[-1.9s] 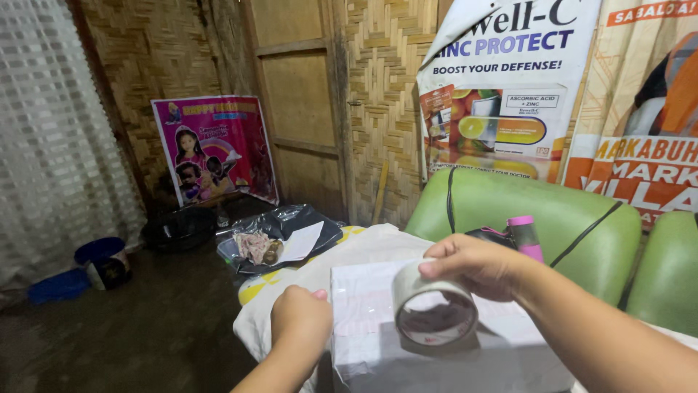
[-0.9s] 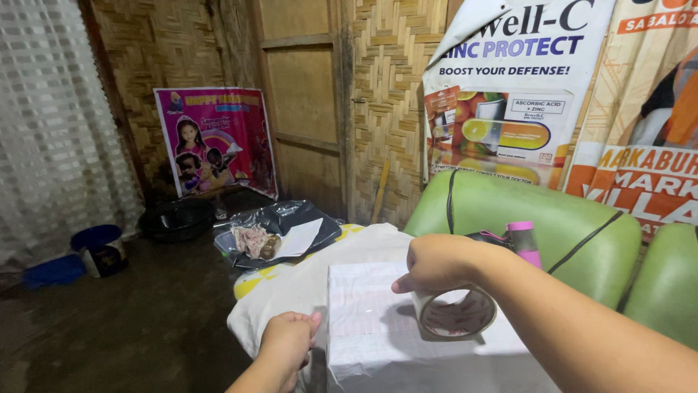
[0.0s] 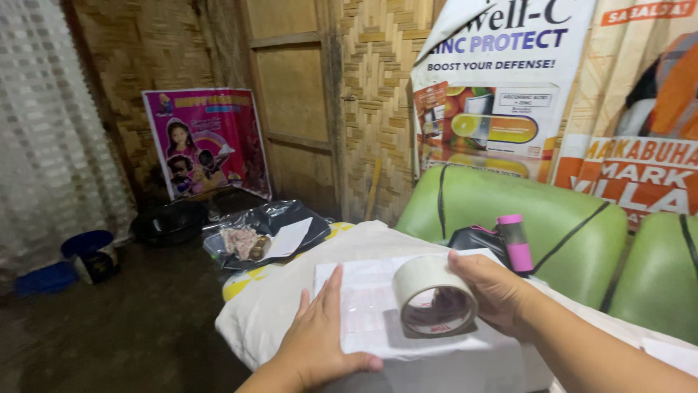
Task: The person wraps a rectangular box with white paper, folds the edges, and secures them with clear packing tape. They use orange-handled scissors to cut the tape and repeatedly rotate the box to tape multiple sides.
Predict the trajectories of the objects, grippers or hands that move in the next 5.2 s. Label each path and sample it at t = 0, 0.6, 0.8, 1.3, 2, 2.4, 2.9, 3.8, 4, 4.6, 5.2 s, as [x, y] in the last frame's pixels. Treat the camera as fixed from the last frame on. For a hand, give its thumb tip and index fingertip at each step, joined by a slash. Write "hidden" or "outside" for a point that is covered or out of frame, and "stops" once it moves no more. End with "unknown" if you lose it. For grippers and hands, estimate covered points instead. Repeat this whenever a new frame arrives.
roll of clear packing tape: [434, 297] [490, 296] [508, 294] [563, 290] [620, 304] [621, 296] [620, 297] [621, 301] [617, 305] [611, 317] [609, 340]
box wrapped in white paper: [420, 327] [445, 324] [450, 326] [451, 321] [445, 317] [444, 315] [445, 315] [444, 314] [443, 313] [447, 313] [437, 315]
left hand: [378, 364]/[330, 268] [380, 378]/[325, 267] [380, 377]/[326, 267] [381, 378]/[327, 268] [372, 378]/[334, 278] [361, 326]/[351, 304] [372, 308]/[372, 309] [384, 309]/[381, 312] [380, 310]/[378, 313] [381, 311]/[380, 313] [395, 326]/[372, 290]
right hand: [449, 254]/[433, 271] [486, 265]/[473, 278] [496, 260]/[497, 271] [512, 271]/[535, 272] [548, 268]/[586, 280] [555, 259]/[583, 278] [559, 259]/[592, 277] [557, 266]/[580, 282] [551, 272]/[579, 287] [547, 286]/[578, 301] [540, 301]/[556, 310]

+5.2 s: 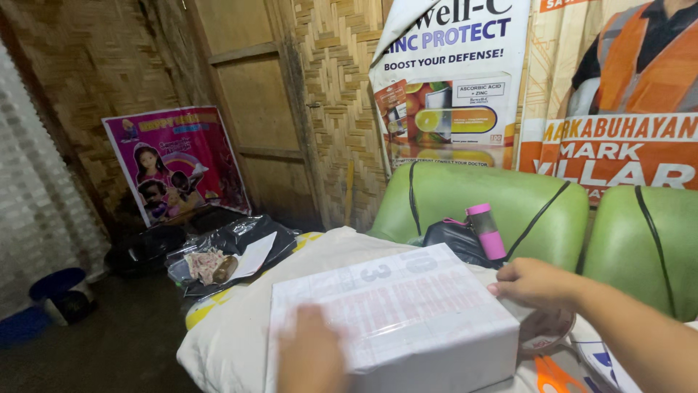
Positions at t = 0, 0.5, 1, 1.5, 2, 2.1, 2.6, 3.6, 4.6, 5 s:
box wrapped in white paper: [393, 320] [394, 322] [385, 318] [393, 318] [380, 320] [378, 324] [382, 328] [369, 316] stops
orange-handled scissors: [550, 369] [550, 369] [550, 369] [550, 369] [550, 369] [550, 369] [550, 369] outside outside [570, 380]
left hand: [352, 337]/[328, 303] [308, 336]/[274, 313] [302, 327]/[267, 307] [311, 319]/[280, 303] [304, 315]/[276, 298] [300, 318]/[277, 311] [265, 296]/[249, 295] [476, 361]/[478, 297] [475, 365]/[476, 295] [473, 362]/[483, 297]
right hand: [492, 292]/[508, 298] [442, 294]/[469, 265] [396, 332]/[403, 295] [434, 305]/[463, 277] [430, 284]/[448, 261] [433, 281]/[450, 261] [488, 287]/[496, 262] outside outside [600, 387]/outside

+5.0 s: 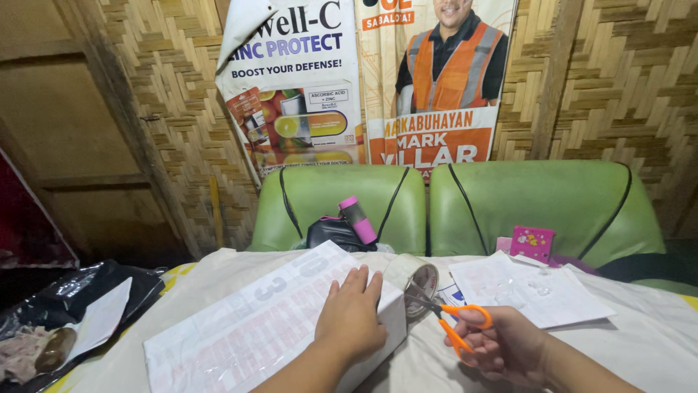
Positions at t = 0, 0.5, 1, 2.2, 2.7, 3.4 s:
box wrapped in white paper: [277, 329] [282, 325] [285, 324] [290, 323] [276, 326] [289, 336]
orange-handled scissors: [446, 314] [423, 301] [425, 302] [422, 296] [464, 311] hidden
left hand: [378, 331]/[375, 273] [378, 328]/[376, 272] [377, 326]/[376, 272] [385, 324]/[381, 271] [406, 325]/[407, 306] [282, 342]/[262, 312]
right hand: [463, 312]/[456, 340] [436, 301]/[438, 326] [436, 308]/[438, 324] [430, 304]/[428, 317] [457, 325]/[467, 326] [326, 306]/[322, 286]

